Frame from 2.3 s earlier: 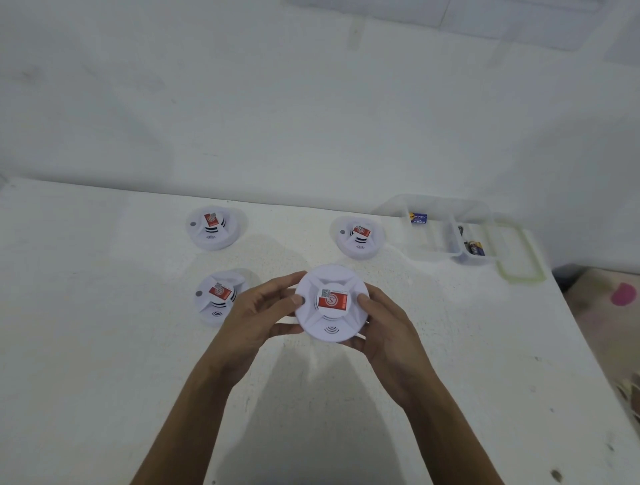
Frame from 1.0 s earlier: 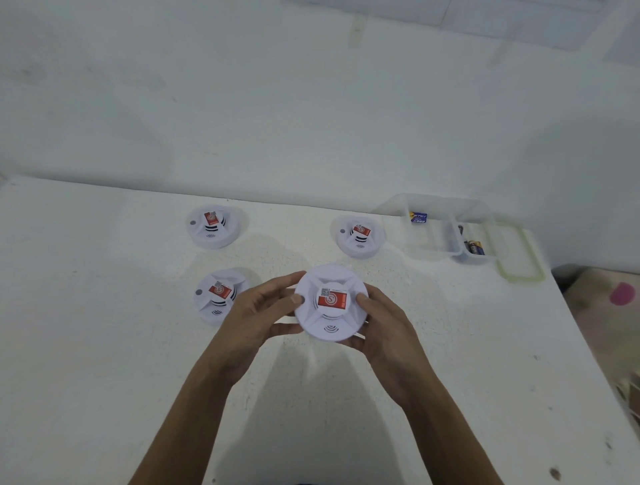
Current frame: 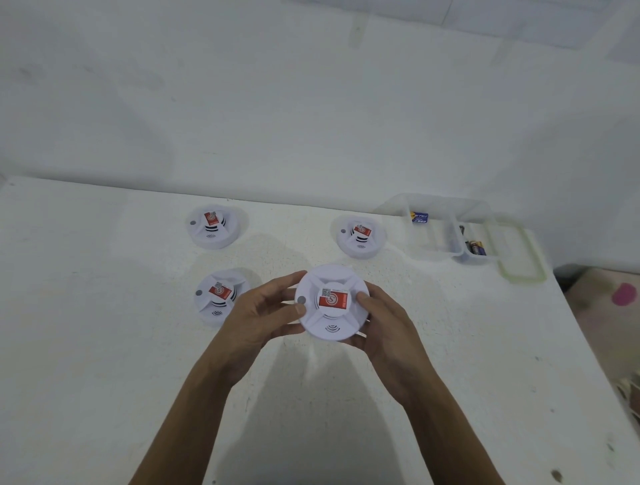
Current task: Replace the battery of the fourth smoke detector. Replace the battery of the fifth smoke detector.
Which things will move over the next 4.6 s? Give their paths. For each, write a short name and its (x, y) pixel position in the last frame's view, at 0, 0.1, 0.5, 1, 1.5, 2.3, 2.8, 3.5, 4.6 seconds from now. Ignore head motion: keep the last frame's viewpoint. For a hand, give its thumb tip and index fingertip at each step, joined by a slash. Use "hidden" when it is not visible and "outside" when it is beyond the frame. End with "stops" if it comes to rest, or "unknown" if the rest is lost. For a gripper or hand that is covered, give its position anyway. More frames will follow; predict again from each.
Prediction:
white round smoke detector: (332, 302) (332, 302) (327, 297) (294, 233) stops
white round smoke detector: (213, 226) (213, 226) (213, 226) (213, 226) (213, 226) (213, 226) (222, 217) (305, 262) (416, 304)
white plastic mounting plate: hidden hidden hidden hidden hidden hidden hidden (309, 259) (391, 294)
left hand: (306, 306)/(310, 275) (306, 304)/(309, 275) (302, 298)/(306, 270) (275, 229)/(273, 216) (276, 225)/(277, 219) (230, 212)/(216, 198) (246, 234)/(215, 201) (279, 255)/(320, 238) (375, 274)/(394, 252)
right hand: (357, 295)/(347, 287) (356, 295)/(346, 288) (356, 295)/(347, 279) (364, 300)/(355, 285) (370, 326)/(361, 320) (370, 329)/(359, 326) (369, 329)/(358, 327) (382, 318)/(368, 311) (361, 315)/(403, 262)

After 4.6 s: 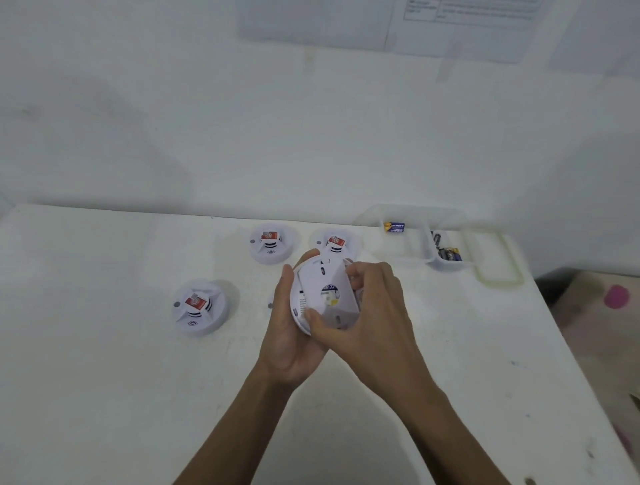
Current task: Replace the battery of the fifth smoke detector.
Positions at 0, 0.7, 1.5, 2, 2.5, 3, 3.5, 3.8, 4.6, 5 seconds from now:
white round smoke detector: (322, 295) (366, 289) (369, 286) (348, 287) (342, 292) (341, 298) (360, 306) (365, 307) stops
white plastic mounting plate: (331, 294) (356, 293) (362, 294) (371, 288) (385, 338) (381, 342) hidden hidden (384, 348) (384, 348)
blue and yellow battery: hidden hidden hidden (342, 279) (336, 282) (335, 288) (353, 296) (354, 300) (394, 284) (392, 282)
blue and yellow battery: hidden hidden hidden (341, 268) (335, 272) (335, 278) (352, 286) (358, 288) (358, 286) (353, 291)
left hand: (304, 273)/(334, 255) (348, 275)/(357, 253) (340, 271)/(351, 260) (324, 265)/(334, 256) (315, 270)/(339, 260) (315, 287)/(349, 277) (330, 290)/(354, 273) (345, 288)/(359, 271) (330, 290)/(363, 272) (328, 287)/(367, 287)
right hand: (301, 313)/(345, 264) (340, 305)/(377, 255) (346, 305)/(380, 268) (369, 290)/(384, 273) (395, 327)/(391, 328) (393, 325)/(401, 325) (369, 296)/(373, 292) (366, 295)/(371, 291) (389, 283)/(396, 273) (359, 298)/(351, 293)

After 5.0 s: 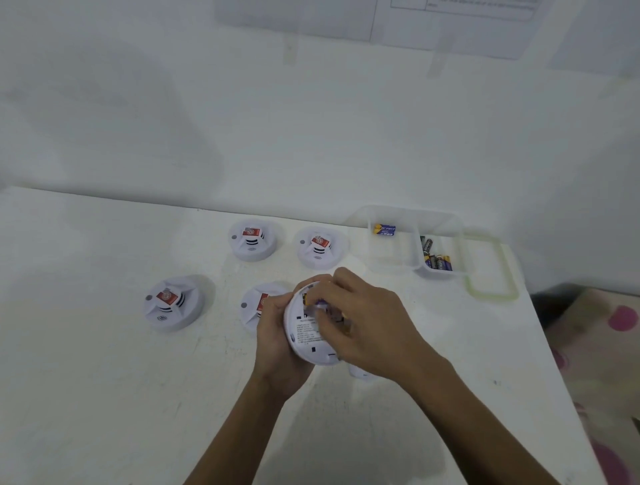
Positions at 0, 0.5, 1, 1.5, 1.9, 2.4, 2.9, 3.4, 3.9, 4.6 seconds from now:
white round smoke detector: (317, 323) (321, 334) (323, 324) (330, 309) (327, 308) (322, 305) (314, 298) (313, 297) (314, 301) (317, 312)
blue and yellow battery: (354, 294) (351, 290) (348, 287) (420, 245) (431, 261) hidden hidden hidden hidden hidden
blue and yellow battery: (312, 301) (326, 313) (337, 284) (418, 242) (429, 259) hidden hidden hidden hidden hidden
blue and yellow battery: (384, 228) (384, 228) (384, 228) (384, 228) (384, 228) (384, 228) (377, 225) (379, 226) (381, 226) (321, 284)
blue and yellow battery: (384, 233) (384, 233) (384, 233) (384, 233) (384, 233) (384, 233) (377, 228) (380, 234) (382, 240) (346, 286)
left hand: (288, 294)/(324, 299) (292, 297)/(326, 300) (300, 294)/(330, 304) (308, 281)/(342, 273) (310, 283)/(340, 273) (310, 280)/(335, 271) (300, 273)/(326, 264) (299, 273)/(323, 264) (294, 278)/(324, 268) (289, 288)/(318, 293)
right hand: (315, 310)/(311, 303) (322, 309)/(305, 307) (328, 288)/(341, 280) (417, 240)/(421, 233) (429, 253)/(427, 250) (438, 229)/(431, 233) (386, 230)/(384, 229) (389, 238)/(382, 231) (385, 227)/(377, 218) (327, 286)/(318, 279)

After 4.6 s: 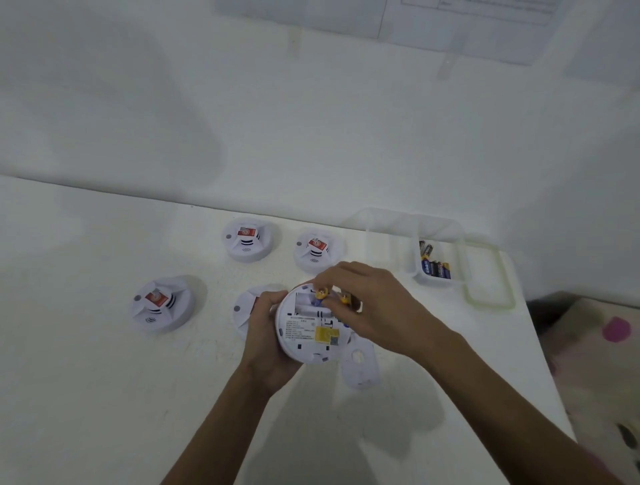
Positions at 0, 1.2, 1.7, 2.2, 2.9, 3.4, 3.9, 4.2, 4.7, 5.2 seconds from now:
white round smoke detector: (313, 322) (312, 332) (304, 320) (308, 319) (306, 314) (302, 312) (290, 313) (293, 320) (293, 323) (292, 327)
white plastic mounting plate: (359, 359) (359, 359) (359, 359) (359, 359) (359, 359) (359, 359) (359, 359) (359, 359) (353, 349) (366, 334)
blue and yellow battery: (319, 296) (308, 311) (305, 295) (307, 293) (303, 290) (304, 287) (291, 290) (292, 297) (294, 302) (293, 305)
blue and yellow battery: (346, 299) hidden (335, 291) (326, 301) (312, 298) (304, 300) (290, 301) (292, 308) (293, 312) (293, 315)
left hand: (285, 295)/(315, 303) (279, 299)/(315, 304) (282, 294)/(315, 294) (283, 282)/(312, 294) (269, 286)/(305, 281) (268, 288)/(305, 280) (264, 299)/(299, 285) (272, 293)/(306, 278) (275, 294)/(306, 281) (274, 299)/(304, 285)
right hand: (325, 296)/(316, 289) (316, 313)/(300, 302) (316, 287)/(327, 275) (321, 286)/(337, 289) (325, 298)/(335, 292) (316, 308)/(328, 299) (305, 310)/(315, 299) (349, 310)/(344, 302) (333, 353)/(366, 337) (360, 338)/(366, 348)

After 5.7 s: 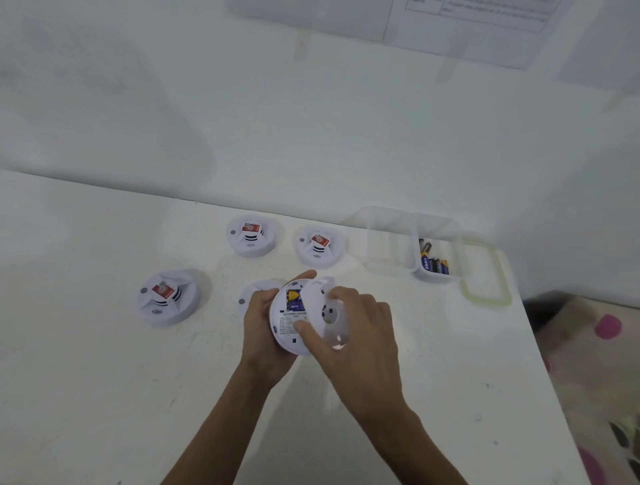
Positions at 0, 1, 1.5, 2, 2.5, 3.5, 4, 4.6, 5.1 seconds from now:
white round smoke detector: (303, 316) (302, 314) (303, 313) (310, 310) (341, 308) (334, 314) stops
white plastic mounting plate: (329, 313) (305, 312) (304, 309) (316, 305) hidden hidden hidden hidden hidden
left hand: (276, 291)/(310, 279) (278, 289)/(307, 292) (272, 286)/(308, 276) (310, 279)/(314, 275) (306, 292)/(313, 276) (301, 306)/(309, 285) (302, 309)/(310, 286) (304, 310)/(314, 287) (306, 313)/(316, 289)
right hand: (296, 323)/(325, 295) (287, 301)/(305, 295) (283, 304)/(315, 273) (312, 310)/(322, 294) (369, 311)/(349, 299) (363, 319)/(350, 301) (365, 320)/(352, 302) stops

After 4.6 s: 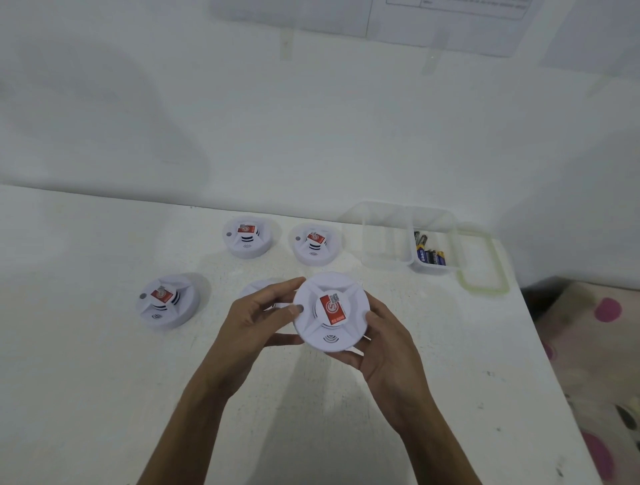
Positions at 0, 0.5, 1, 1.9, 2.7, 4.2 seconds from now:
white round smoke detector: (331, 311) (332, 312) (332, 314) (330, 315) (330, 317) (105, 226)
left hand: (300, 306)/(309, 283) (301, 309)/(311, 285) (303, 309)/(311, 287) (302, 310)/(309, 288) (299, 311)/(310, 287) (103, 235)/(112, 220)
right hand: (363, 315)/(349, 296) (362, 316)/(350, 298) (361, 315)/(351, 298) (360, 316)/(349, 300) (362, 320)/(347, 301) (155, 237)/(147, 231)

